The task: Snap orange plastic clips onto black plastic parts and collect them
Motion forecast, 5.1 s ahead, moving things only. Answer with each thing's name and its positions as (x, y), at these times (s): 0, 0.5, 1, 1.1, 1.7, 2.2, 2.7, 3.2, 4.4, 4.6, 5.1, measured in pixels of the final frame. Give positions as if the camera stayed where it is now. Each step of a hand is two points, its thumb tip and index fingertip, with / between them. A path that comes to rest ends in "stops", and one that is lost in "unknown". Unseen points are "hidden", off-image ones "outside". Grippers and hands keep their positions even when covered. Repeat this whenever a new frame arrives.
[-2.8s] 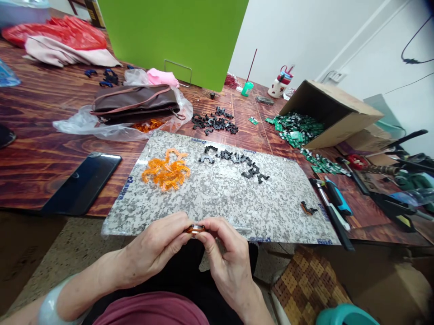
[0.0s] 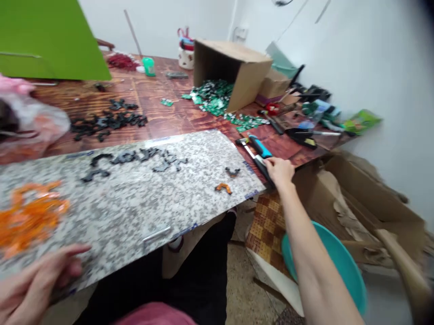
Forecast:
pale green-white hand tool: (262, 161) (272, 158) (178, 252) (171, 253) (169, 239) (164, 234) (162, 237) (164, 239) (166, 231) stops
right hand: (265, 161)/(265, 161) (268, 162)/(271, 165) (184, 243)/(179, 230) (180, 245)/(175, 231) (178, 239)/(175, 226) (180, 240)/(177, 232) (180, 242)/(177, 237) (182, 245)/(176, 236) (178, 241)/(175, 226) (179, 242)/(176, 228) (180, 243)/(176, 229)

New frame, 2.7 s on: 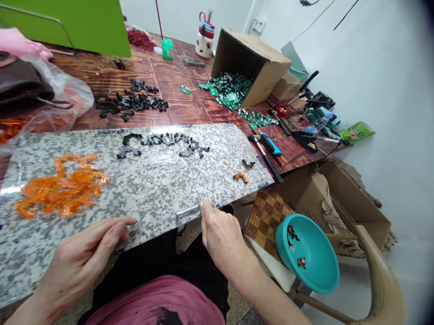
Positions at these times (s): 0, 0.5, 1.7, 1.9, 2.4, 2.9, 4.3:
right hand: (207, 216)/(202, 213) (209, 220)/(202, 212) (205, 216)/(200, 204) stops

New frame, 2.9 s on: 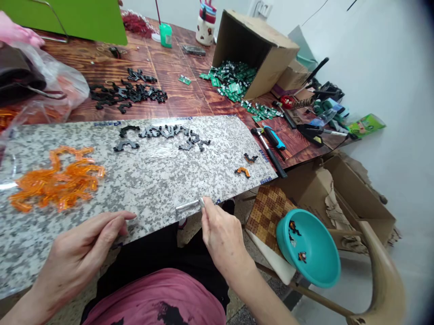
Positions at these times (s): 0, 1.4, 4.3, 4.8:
pale green-white hand tool: (203, 204) (203, 201) (273, 153) (273, 153)

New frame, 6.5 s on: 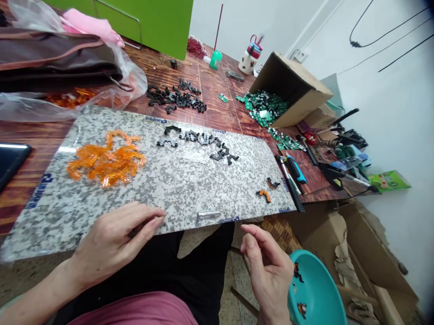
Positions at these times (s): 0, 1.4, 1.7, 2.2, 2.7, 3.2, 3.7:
left hand: (157, 221)/(165, 219) (166, 221)/(167, 218) (162, 224)/(165, 219) (120, 271)/(140, 277) (121, 288)/(132, 295) (133, 281)/(141, 290) (140, 265)/(130, 290)
right hand: (246, 239)/(242, 230) (214, 247)/(218, 225) (209, 241)/(208, 227) (199, 243)/(195, 226) (181, 251)/(177, 230) (166, 255)/(160, 233) (151, 261)/(141, 241)

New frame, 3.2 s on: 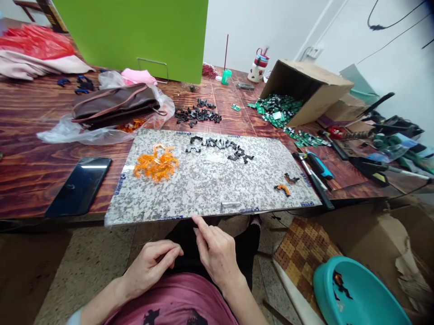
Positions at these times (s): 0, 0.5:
left hand: (176, 250)/(182, 258) (180, 239)/(175, 257)
right hand: (199, 231)/(193, 215) (188, 233)/(180, 220)

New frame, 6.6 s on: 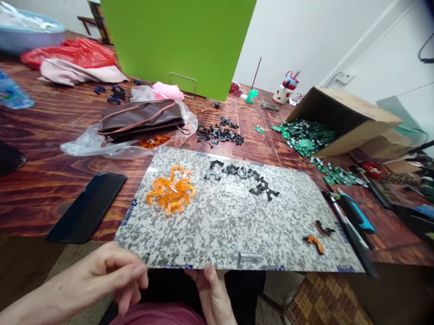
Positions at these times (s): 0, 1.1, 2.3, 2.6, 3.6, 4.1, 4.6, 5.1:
curved black plastic part: (212, 177) (202, 203) (198, 236) (202, 234) (203, 245) (201, 241) (201, 244) (194, 267)
left hand: (153, 271)/(145, 298) (174, 240)/(182, 224) (191, 240)/(199, 234) (195, 237)/(203, 231) (201, 253)/(204, 244) (197, 246)/(203, 244) (197, 253)/(197, 267) (195, 270)/(180, 293)
right hand: (209, 264)/(203, 242) (209, 210)/(210, 214) (239, 198)/(237, 199) (227, 234)/(223, 235) (202, 261)/(196, 266) (197, 260)/(196, 262) (203, 255)/(206, 265) (195, 274)/(204, 266)

